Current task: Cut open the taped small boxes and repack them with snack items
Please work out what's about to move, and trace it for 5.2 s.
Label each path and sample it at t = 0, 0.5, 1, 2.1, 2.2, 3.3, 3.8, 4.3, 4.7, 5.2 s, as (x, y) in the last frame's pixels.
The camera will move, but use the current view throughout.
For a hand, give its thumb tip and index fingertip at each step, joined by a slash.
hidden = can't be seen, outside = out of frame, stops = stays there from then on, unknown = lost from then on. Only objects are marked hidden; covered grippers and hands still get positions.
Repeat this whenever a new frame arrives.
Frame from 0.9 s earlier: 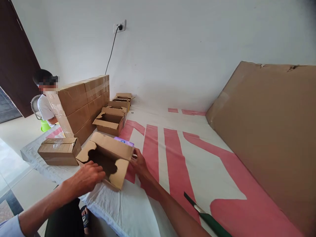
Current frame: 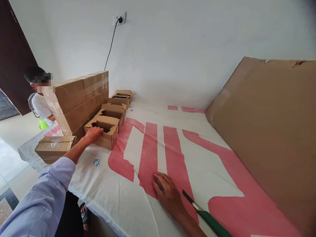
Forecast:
small cardboard box: (56, 149) (56, 149) hidden (116, 200) (116, 198) (118, 205) (117, 210) (117, 210) (118, 208) (119, 204)
green utility knife: (207, 217) (207, 217) (207, 217) (209, 223) (208, 221) (136, 204) (120, 199) (117, 196) (113, 195) (126, 196)
right hand: (153, 181)/(151, 175) (154, 183)/(152, 179) (153, 182)/(151, 179) (210, 229)/(211, 227) (210, 228)/(212, 227) (142, 207)/(136, 197) (124, 198)/(121, 195) (122, 193)/(119, 194) (121, 192)/(122, 197) (129, 193)/(128, 192)

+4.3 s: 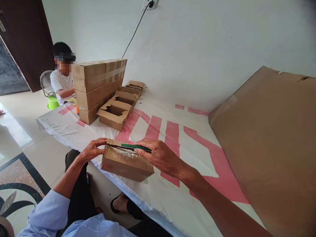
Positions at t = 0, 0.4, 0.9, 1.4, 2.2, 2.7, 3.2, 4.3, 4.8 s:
small cardboard box: (127, 161) (127, 161) (128, 160) (129, 161) (132, 160) (134, 160) hidden (133, 161) (133, 162)
green utility knife: (133, 147) (130, 146) (141, 148) (140, 150) (167, 157) (227, 171) (222, 194) hidden (251, 208)
right hand: (135, 148)/(131, 150) (134, 148)/(132, 153) (139, 151)/(136, 152) (140, 154)/(137, 154) (153, 157)/(149, 158) (210, 173)/(199, 169) (204, 186)/(206, 179) (140, 162)/(144, 162) (139, 164)/(145, 166)

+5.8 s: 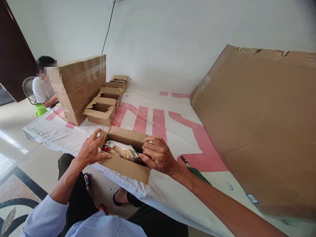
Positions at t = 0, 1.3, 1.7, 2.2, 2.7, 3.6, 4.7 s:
small cardboard box: (123, 157) (129, 158) (132, 154) stops
red and clear rice cracker bag: (121, 151) (128, 144) (132, 131) (132, 123) (123, 110) (122, 113) (160, 95)
left hand: (110, 157)/(107, 140) (114, 163)/(111, 141) (107, 135)/(103, 121) (114, 127)/(116, 128) (110, 125)/(108, 122) (111, 124)/(109, 124) (124, 171)/(125, 167)
right hand: (140, 153)/(143, 159) (144, 143)/(149, 149) (147, 120)/(153, 125) (135, 102)/(136, 99) (130, 121)/(129, 115) (129, 121)/(128, 116) (158, 111)/(164, 106)

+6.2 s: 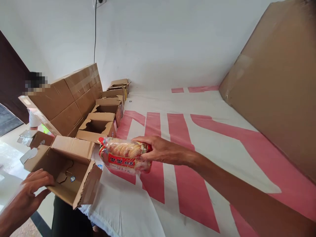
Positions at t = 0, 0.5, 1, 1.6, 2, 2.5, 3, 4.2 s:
small cardboard box: (64, 171) (91, 170) (119, 199) (119, 199) (117, 192) (89, 158) (93, 148) (97, 134)
small taped cardboard box: (37, 140) (37, 140) (37, 140) (49, 176) (23, 191) stops
red and clear rice cracker bag: (125, 155) (106, 141) (98, 146) (98, 148) (97, 149) hidden hidden (115, 127)
left hand: (52, 184)/(55, 186) (75, 180)/(77, 189) (77, 180)/(84, 172) (61, 172)/(65, 162) (110, 232)/(109, 231) (77, 171)/(78, 177) (81, 156)/(84, 159) (91, 137)/(96, 137)
right hand: (143, 156)/(133, 152) (104, 152)/(102, 147) (109, 151)/(103, 145) (108, 152)/(104, 143) (106, 153)/(105, 146) unknown

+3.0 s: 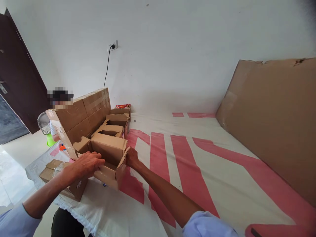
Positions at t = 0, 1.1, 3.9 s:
small cardboard box: (105, 160) (105, 147) (105, 144)
green utility knife: (257, 233) hidden outside
red and clear rice cracker bag: hidden (124, 143) (131, 139)
left hand: (93, 165)/(96, 169) (101, 149)/(105, 150) (109, 150)/(109, 147)
right hand: (121, 155)/(119, 150) (124, 142)/(124, 135) outside

